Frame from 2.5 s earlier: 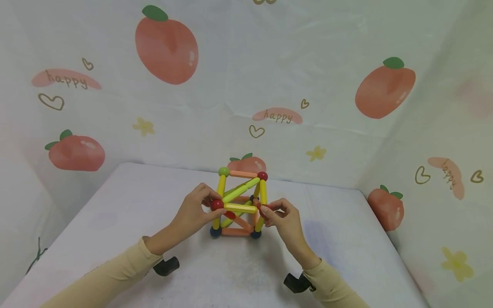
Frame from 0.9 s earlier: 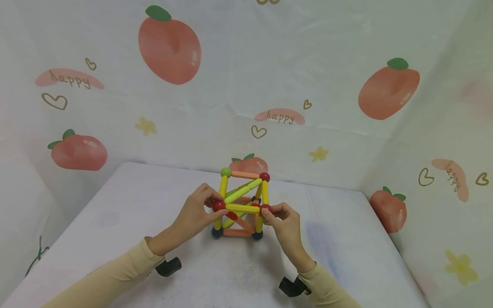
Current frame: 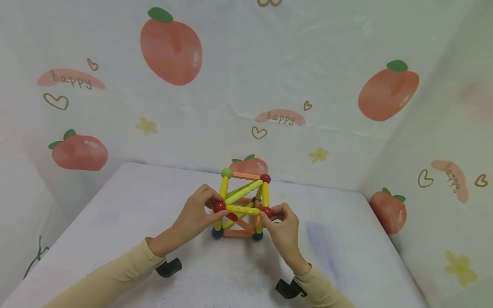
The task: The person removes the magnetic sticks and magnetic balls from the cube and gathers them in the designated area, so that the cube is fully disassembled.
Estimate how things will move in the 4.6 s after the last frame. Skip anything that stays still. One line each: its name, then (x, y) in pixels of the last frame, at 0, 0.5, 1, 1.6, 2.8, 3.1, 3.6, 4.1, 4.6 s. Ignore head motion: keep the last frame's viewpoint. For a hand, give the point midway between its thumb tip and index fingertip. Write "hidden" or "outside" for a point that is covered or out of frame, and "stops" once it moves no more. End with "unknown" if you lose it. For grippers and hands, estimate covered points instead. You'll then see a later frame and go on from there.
red magnetic ball: (267, 212) (267, 212) (274, 214) (276, 213) (289, 212) (294, 211) (300, 205) (298, 197) (297, 197)
short red magnetic stick: hidden hidden (266, 209) (267, 209) (277, 213) (283, 219) (301, 218) (297, 210) (296, 210)
right hand: (263, 215) (263, 214) (270, 215) (271, 213) (282, 212) (291, 209) (297, 201) (294, 197) (293, 197)

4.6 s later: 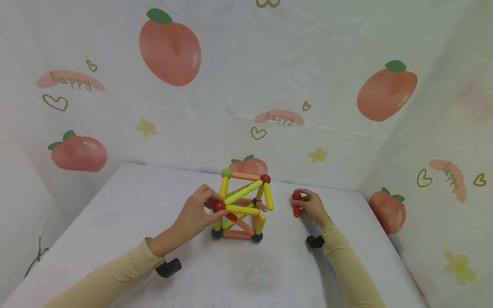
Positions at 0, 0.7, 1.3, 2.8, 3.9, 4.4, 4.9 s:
yellow magnetic stick: (243, 210) (243, 210) (243, 210) (238, 209) (297, 230) (299, 241) (300, 247)
right hand: (293, 197) (293, 193) (292, 193) (228, 210) (294, 217) (296, 231) (294, 237)

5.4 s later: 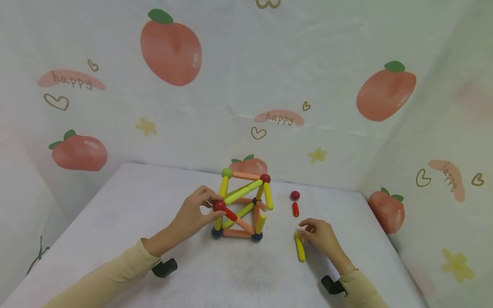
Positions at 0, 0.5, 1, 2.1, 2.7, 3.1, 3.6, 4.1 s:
yellow magnetic stick: (261, 223) (262, 223) (264, 226) (264, 227) (270, 235) (294, 229) (312, 234) (312, 243)
right hand: (295, 232) (257, 227) (256, 231) (258, 234) (269, 232) (291, 226) (310, 229) (309, 238)

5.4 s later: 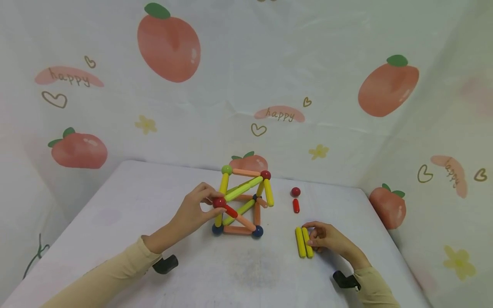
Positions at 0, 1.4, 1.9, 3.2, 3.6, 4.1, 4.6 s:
yellow magnetic stick: (269, 192) (269, 192) (269, 194) (304, 216) (316, 235) (314, 243) (313, 244)
right hand: (304, 237) (275, 188) (264, 186) (302, 205) (312, 223) (309, 231) (307, 233)

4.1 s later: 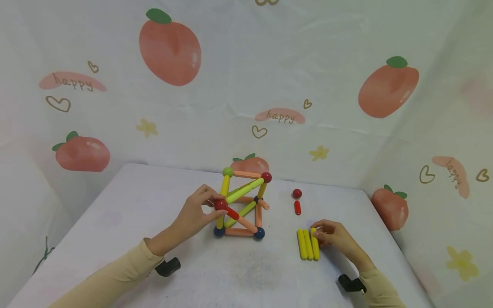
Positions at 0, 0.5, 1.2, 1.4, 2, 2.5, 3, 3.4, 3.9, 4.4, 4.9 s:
peach magnetic stick: (263, 204) (263, 204) (263, 204) (263, 204) (264, 205) (269, 208) (271, 210) (275, 212) (295, 216) (322, 237) (321, 245)
right hand: (311, 233) (309, 235) (310, 233) (314, 219) (264, 200) (261, 204) (266, 208) (269, 206) (290, 208) (319, 227) (319, 235)

